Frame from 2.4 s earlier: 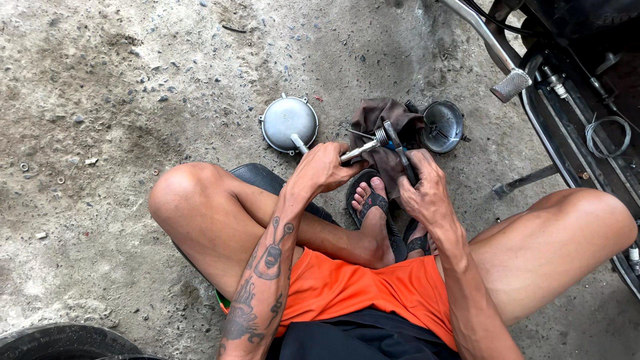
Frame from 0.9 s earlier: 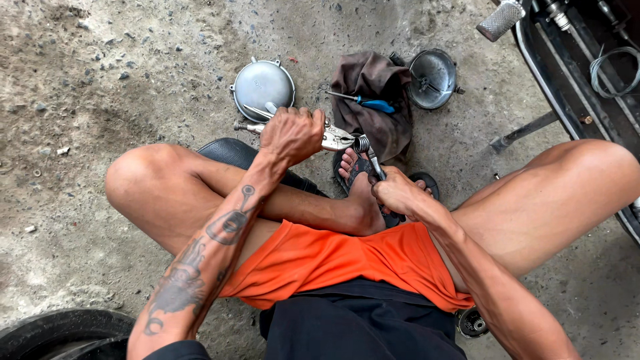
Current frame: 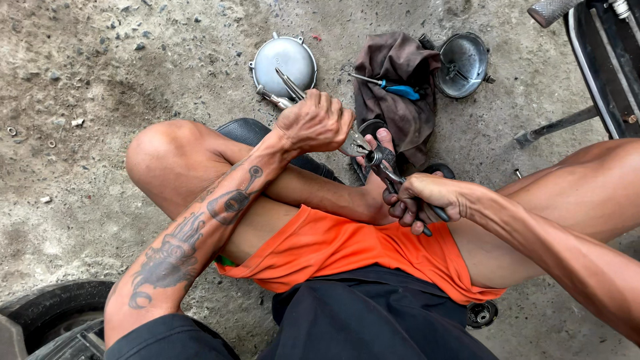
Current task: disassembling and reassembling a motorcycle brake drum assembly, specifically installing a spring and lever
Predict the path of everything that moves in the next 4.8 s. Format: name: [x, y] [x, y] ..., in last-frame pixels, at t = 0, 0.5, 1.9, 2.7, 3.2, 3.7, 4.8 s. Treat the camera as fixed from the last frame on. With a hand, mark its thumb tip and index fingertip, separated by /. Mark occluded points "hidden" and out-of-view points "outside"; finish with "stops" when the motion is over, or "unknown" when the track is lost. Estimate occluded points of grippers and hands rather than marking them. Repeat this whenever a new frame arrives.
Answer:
silver locking pliers: [320, 120] [319, 122] [353, 89] [337, 85] [313, 91] [317, 97] [367, 107]
dark-handled pliers: [402, 190] [396, 193] [425, 55] [415, 121] stops
small metal coil spring: [373, 158] [368, 166] [357, 38] [268, 33] [258, 33] [277, 43] [382, 77]
left hand: [345, 123]/[333, 121] [343, 128]/[336, 123] [370, 77]/[366, 101] [312, 45]/[330, 60] [303, 45]/[318, 71] [311, 59]/[324, 85] [384, 105]/[364, 114]
right hand: [407, 210]/[390, 199] [414, 212]/[390, 205] [400, 87]/[398, 86] [347, 123]/[358, 115] [330, 133]/[355, 141] [331, 139]/[351, 156] [381, 68]/[378, 54]

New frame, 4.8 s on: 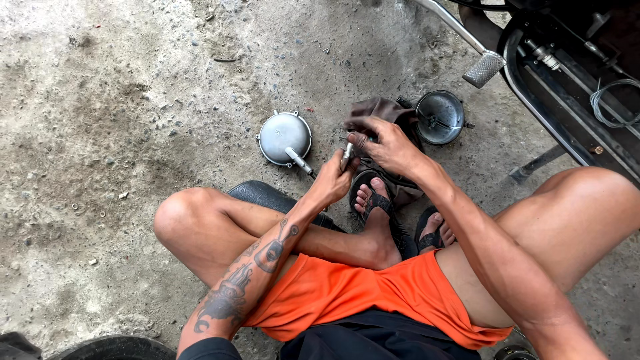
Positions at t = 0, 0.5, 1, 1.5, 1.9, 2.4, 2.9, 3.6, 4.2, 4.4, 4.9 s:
silver locking pliers: [344, 163] [343, 165] [326, 141] [244, 148] [233, 157] [235, 162] stops
small metal coil spring: [354, 138] [355, 138] [373, 110] [363, 117] [376, 116] [367, 117] [353, 138] [352, 145] [360, 118] [328, 142] [308, 156]
round silver cover with lever arm: [285, 138] [285, 138] [285, 138] [285, 138] [285, 138] [285, 138] [281, 137] [280, 133] [263, 34] [287, 55] [276, 78]
left hand: [362, 160]/[348, 168] [366, 159]/[354, 172] [345, 143]/[330, 152] [234, 154]/[236, 158] [225, 159]/[232, 164] [269, 130]/[252, 143] [291, 142]/[287, 164] [296, 143]/[291, 149] [302, 94]/[275, 63] [308, 102]/[285, 72] [296, 111]/[283, 93]
right hand: [346, 133]/[346, 122] [351, 140]/[351, 127] [379, 103]/[370, 94] [364, 118]/[365, 97] [374, 115]/[378, 98] [365, 115]/[366, 98] [349, 141]/[349, 129] [348, 151]/[347, 138] [369, 112]/[360, 92] [331, 135]/[326, 119] [312, 151]/[313, 152]

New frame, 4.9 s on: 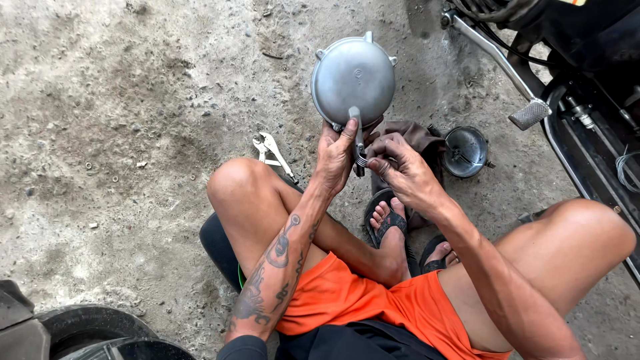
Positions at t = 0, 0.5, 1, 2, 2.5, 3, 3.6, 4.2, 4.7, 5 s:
round silver cover with lever arm: [353, 82] [346, 89] [331, 90] [365, 95] [353, 92] [350, 94] [355, 98] [341, 99] [344, 97] [359, 101]
left hand: [355, 117]/[341, 98] [357, 122]/[347, 108] [342, 117]/[338, 109] [358, 127]/[353, 111] [351, 119]/[349, 111] [356, 119]/[350, 110] [354, 118]/[346, 110] [343, 115]/[340, 114] [344, 116]/[336, 111] [353, 120]/[343, 113]
right hand: [368, 158]/[366, 159] [361, 158]/[362, 167] [357, 159]/[358, 170] [359, 175]/[371, 178] [363, 162]/[366, 171] [369, 156]/[361, 153] [362, 167]/[358, 174] [354, 172]/[364, 180] stops

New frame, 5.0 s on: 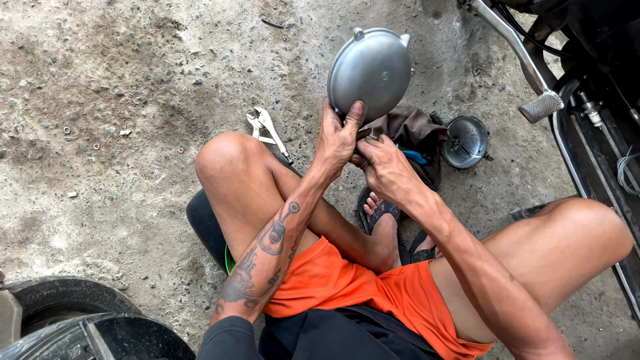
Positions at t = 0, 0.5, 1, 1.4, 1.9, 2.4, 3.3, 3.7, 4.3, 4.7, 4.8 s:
small metal coil spring: [355, 147] [357, 148] [359, 148] [366, 138] [359, 145] [357, 147] [365, 143] [363, 144] stops
round silver cover with lever arm: [369, 76] [370, 72] [375, 70] [361, 69] [357, 73] [359, 72] [358, 71] [357, 72] stops
left hand: [356, 100]/[346, 92] [363, 99]/[345, 92] [365, 106]/[344, 89] [343, 97]/[347, 96] [346, 103]/[345, 102] [350, 106]/[345, 106] [347, 98]/[346, 96] [338, 96]/[340, 95] [333, 94]/[339, 95] stops
right hand: [349, 157]/[361, 163] [351, 158]/[361, 160] [355, 154]/[363, 156] [366, 147]/[366, 132] [363, 150]/[364, 140] [361, 150]/[362, 141] [370, 148]/[368, 136] [370, 149]/[364, 138] [364, 148]/[360, 138] [365, 150]/[362, 141] [363, 151]/[361, 144]

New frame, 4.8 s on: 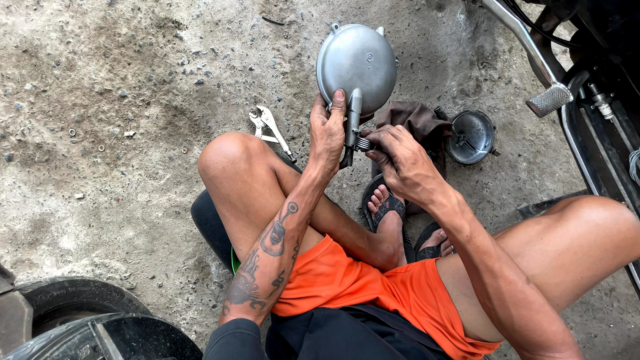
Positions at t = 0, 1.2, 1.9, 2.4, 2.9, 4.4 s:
round silver cover with lever arm: [357, 72] [357, 71] [360, 72] [359, 71] [370, 69] [369, 73]
left hand: [334, 92]/[340, 94] [335, 91]/[342, 95] [339, 90]/[344, 97] [344, 99]/[343, 100] [352, 94]/[352, 96] [343, 94]/[348, 93]
right hand: [366, 148]/[364, 141] [364, 149]/[363, 156] [357, 151]/[359, 158] [356, 150]/[357, 155] [363, 154]/[369, 158] [357, 154]/[359, 154]

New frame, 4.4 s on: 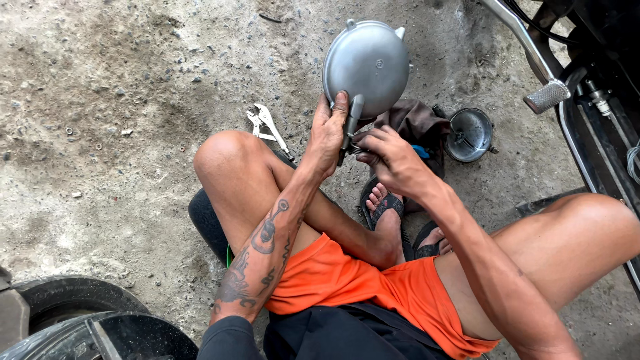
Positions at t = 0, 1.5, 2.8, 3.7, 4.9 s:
small metal coil spring: [356, 148] hidden [403, 174] [412, 175] [367, 191]
round silver cover with lever arm: [366, 70] [368, 63] [340, 78] [356, 82] [346, 90]
left hand: [341, 91]/[346, 90] [367, 110]/[369, 120] [300, 81]/[315, 82] [312, 86]/[331, 83] [303, 101]/[325, 109]
right hand: [354, 151]/[356, 151] [353, 164]/[352, 166] [407, 169]/[377, 174] [401, 148]/[379, 170] [386, 175]/[358, 162]

